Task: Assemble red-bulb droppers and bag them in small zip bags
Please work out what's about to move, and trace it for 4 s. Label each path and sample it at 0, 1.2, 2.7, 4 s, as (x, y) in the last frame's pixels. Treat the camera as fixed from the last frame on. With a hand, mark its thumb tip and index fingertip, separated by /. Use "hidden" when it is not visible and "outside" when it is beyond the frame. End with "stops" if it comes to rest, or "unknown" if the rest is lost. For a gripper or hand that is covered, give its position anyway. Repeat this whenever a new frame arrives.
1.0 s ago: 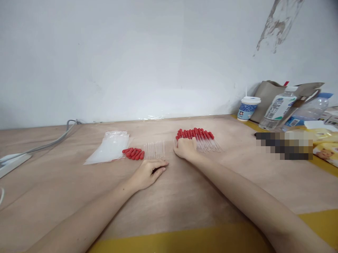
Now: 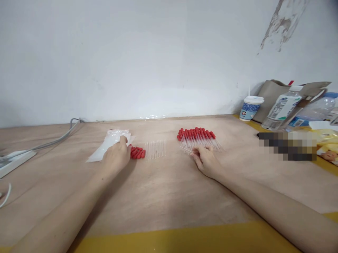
clear dropper tube: (189, 151) (176, 159) (174, 167) hidden
red rubber bulb: hidden (166, 159) (165, 167) (200, 134)
left hand: (130, 145)/(127, 143) (168, 161)/(169, 160) (171, 170)/(173, 168) (170, 171)/(176, 165)
right hand: (193, 154)/(193, 154) (182, 162)/(177, 161) (178, 167)/(178, 171) (195, 135)/(199, 139)

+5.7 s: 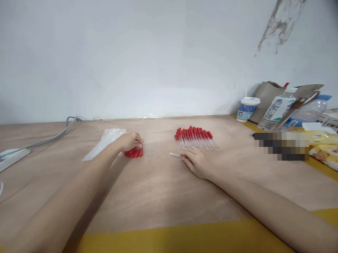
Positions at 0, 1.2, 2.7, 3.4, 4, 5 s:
clear dropper tube: (176, 155) (171, 160) (171, 166) (172, 168) (170, 167) hidden
red rubber bulb: hidden (161, 159) (163, 167) (163, 169) (164, 167) (188, 133)
right hand: (183, 158)/(181, 158) (179, 162)/(177, 162) (177, 165)/(177, 170) (178, 168)/(176, 171) (174, 168)/(175, 171) (187, 135)/(192, 141)

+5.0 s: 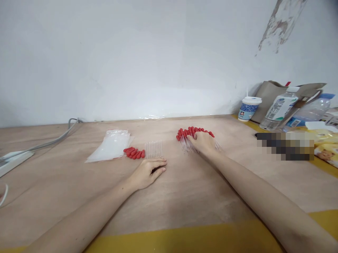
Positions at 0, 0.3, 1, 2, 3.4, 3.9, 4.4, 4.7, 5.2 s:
clear dropper tube: hidden (168, 149) (177, 155) (186, 154) (173, 165) (176, 163) (174, 166) (173, 166) (188, 150)
red rubber bulb: hidden hidden hidden (169, 165) (165, 164) (165, 164) (164, 167) (164, 167) (182, 140)
left hand: (165, 169)/(170, 163) (165, 168)/(170, 164) (145, 152)/(140, 154) (167, 167)/(165, 167) (168, 165)/(169, 167) (169, 166)/(171, 165) (170, 170)/(171, 167) (170, 170)/(171, 167) (157, 171)/(154, 159)
right hand: (189, 136)/(194, 142) (168, 145)/(171, 148) (183, 157)/(183, 159) (189, 153)/(189, 156) (179, 165)/(177, 168) (182, 162)/(181, 164) (178, 165)/(177, 168) (175, 165)/(177, 171) (188, 150)/(187, 155)

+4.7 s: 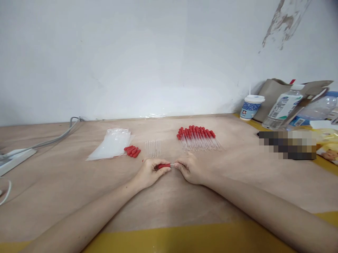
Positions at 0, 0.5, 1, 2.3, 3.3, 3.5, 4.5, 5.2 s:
clear dropper tube: (173, 165) (188, 149) hidden hidden hidden hidden hidden hidden
red rubber bulb: (164, 166) (182, 139) (190, 132) hidden hidden hidden hidden hidden
clear dropper tube: hidden hidden hidden (174, 153) (172, 160) (174, 165) (172, 165) (187, 143)
red rubber bulb: hidden (148, 159) (150, 159) (158, 159) (163, 160) (166, 166) (163, 166) (182, 135)
left hand: (170, 169)/(171, 166) (157, 170)/(154, 157) (152, 159)/(150, 161) (161, 160)/(163, 159) (165, 163)/(167, 163) (167, 167)/(170, 168) (167, 168)/(169, 167) (157, 161)/(158, 151)
right hand: (176, 164)/(178, 170) (188, 149)/(188, 154) (190, 135)/(192, 140) (180, 155)/(177, 154) (180, 163)/(177, 163) (181, 163)/(178, 165) (177, 164)/(177, 168) (189, 145)/(189, 149)

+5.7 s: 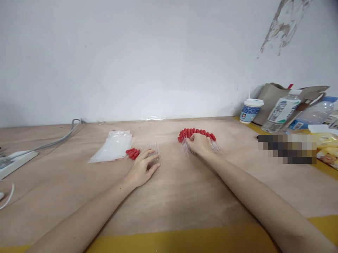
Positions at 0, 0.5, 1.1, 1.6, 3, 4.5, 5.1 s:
clear dropper tube: hidden (158, 150) (167, 150) (179, 155) (174, 159) (172, 163) (173, 163)
bunch of loose red bulbs: (133, 153) (135, 153) (146, 152) (159, 147) (158, 150) stops
row of clear dropper tubes: (151, 149) (150, 151) (157, 152) (170, 147) (174, 146) stops
left hand: (158, 163)/(160, 155) (140, 150)/(140, 145) (151, 150)/(152, 148) (164, 146)/(164, 144) (163, 159)/(165, 159) (167, 164)/(167, 166) (166, 164)/(168, 162)
right hand: (187, 138)/(190, 143) (160, 148)/(164, 151) (169, 152)/(172, 155) (184, 158)/(186, 161) (181, 163)/(179, 162) (178, 162)/(176, 165) (178, 161)/(178, 166)

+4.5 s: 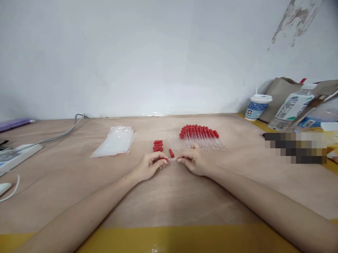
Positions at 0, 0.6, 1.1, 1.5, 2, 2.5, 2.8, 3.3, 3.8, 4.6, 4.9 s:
clear dropper tube: (173, 160) (174, 159) (175, 161) (174, 162) (184, 153) (215, 137) (216, 139) hidden hidden hidden hidden
red rubber bulb: (165, 160) (165, 159) (165, 161) (165, 163) (177, 146) (211, 131) (213, 133) (216, 134) hidden hidden hidden
clear dropper tube: hidden hidden hidden hidden hidden hidden hidden hidden (176, 147) (179, 152) (176, 154)
left hand: (167, 160)/(168, 162) (167, 160)/(169, 158) (170, 164)/(171, 161) (170, 164)/(172, 162) (163, 157)/(164, 145) (160, 154)/(160, 150) (160, 154)/(160, 151) (165, 156)/(167, 151) (169, 159)/(166, 156) (164, 156)/(169, 151) (166, 157)/(169, 151)
right hand: (179, 158)/(177, 161) (180, 157)/(179, 162) (178, 159)/(182, 166) (176, 160)/(178, 168) (185, 153)/(188, 161) (210, 135)/(212, 138) (208, 134)/(212, 139) (181, 140)/(182, 143) (176, 141)/(180, 142) (186, 155)/(183, 154) (182, 158)/(179, 158)

